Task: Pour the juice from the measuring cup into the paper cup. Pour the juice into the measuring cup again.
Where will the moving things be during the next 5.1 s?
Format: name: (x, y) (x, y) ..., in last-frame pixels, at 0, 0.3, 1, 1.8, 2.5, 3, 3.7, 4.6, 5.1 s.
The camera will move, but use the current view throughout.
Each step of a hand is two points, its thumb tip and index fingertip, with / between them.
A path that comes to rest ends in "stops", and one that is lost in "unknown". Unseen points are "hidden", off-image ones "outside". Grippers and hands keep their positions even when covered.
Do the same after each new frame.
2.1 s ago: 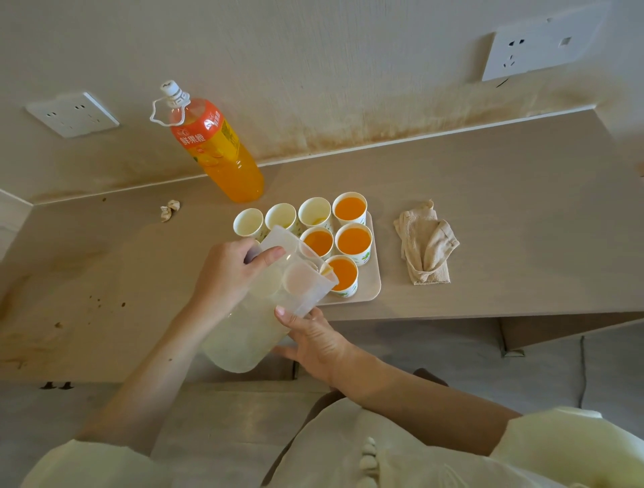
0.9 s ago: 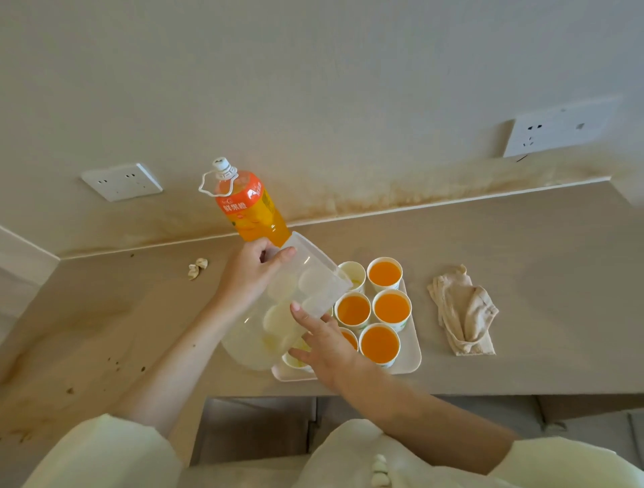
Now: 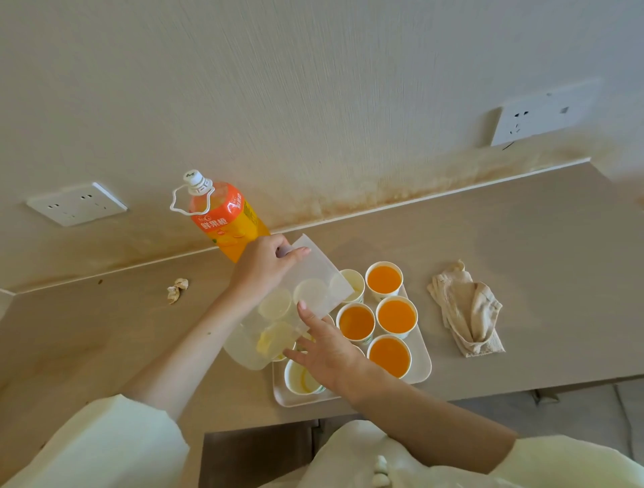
translucent plastic measuring cup: (286, 302) (286, 300) (290, 293) (296, 283) (276, 305) (306, 197) (329, 219) (335, 212) (335, 212)
left hand: (306, 247)/(282, 262) (311, 245)/(284, 256) (324, 242)/(298, 249) (347, 236)/(321, 240) (282, 243)/(258, 266) (254, 173)/(262, 192) (295, 215)/(299, 222) (194, 165)/(195, 161) (204, 170)/(191, 179)
right hand: (295, 306)/(294, 301) (297, 302)/(292, 297) (300, 296)/(288, 293) (316, 286)/(297, 285) (286, 312)/(292, 302) (308, 216)/(339, 184) (363, 234)/(348, 219) (217, 214)/(226, 182) (202, 218)/(212, 182)

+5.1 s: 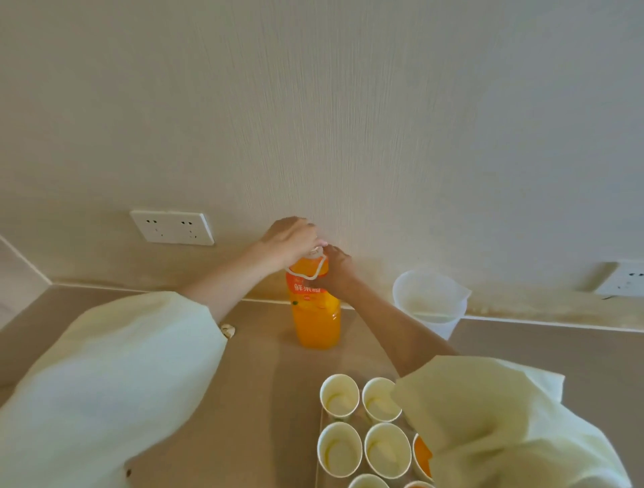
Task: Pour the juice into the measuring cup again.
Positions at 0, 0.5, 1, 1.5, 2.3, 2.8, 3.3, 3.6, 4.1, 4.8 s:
large orange juice bottle: (315, 300) (315, 298) (315, 300) (315, 298) (327, 297) (326, 299) (311, 278) (325, 288) (333, 301) (327, 311)
small white bottle cap: hidden hidden (249, 252) (297, 383) stops
left hand: (325, 240)/(305, 242) (325, 241)/(312, 235) (263, 251)/(252, 252) (298, 386)/(300, 372) (332, 317)/(320, 288) (332, 315)/(318, 285) (328, 300)/(306, 269) (339, 312)/(318, 267) (351, 328)/(347, 261) (347, 334)/(348, 267)
right hand: (298, 282)/(314, 247) (301, 281)/(316, 245) (303, 283)/(314, 249) (304, 283)/(319, 247) (325, 293)/(338, 250) (322, 287)/(330, 245) (338, 261)/(335, 228) (348, 277)/(348, 238) (349, 314)/(375, 262) (355, 319)/(383, 270)

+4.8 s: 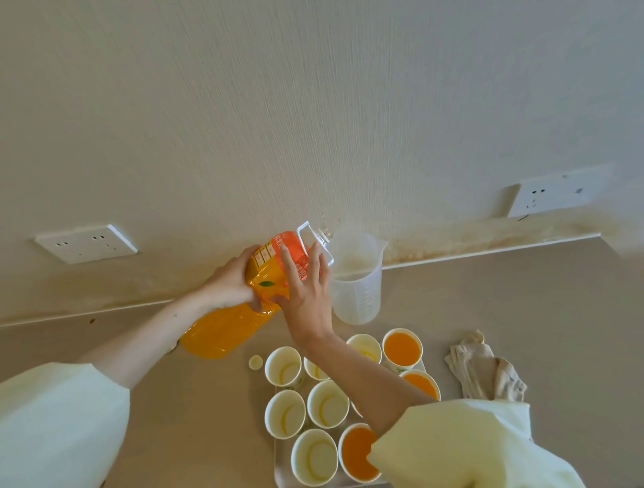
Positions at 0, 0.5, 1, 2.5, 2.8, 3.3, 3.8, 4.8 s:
large orange juice bottle: (258, 292) (252, 294) (250, 296) (247, 298) stops
left hand: (269, 311)/(264, 246) (263, 313)/(261, 248) (259, 316)/(259, 247) (253, 315)/(254, 248) stops

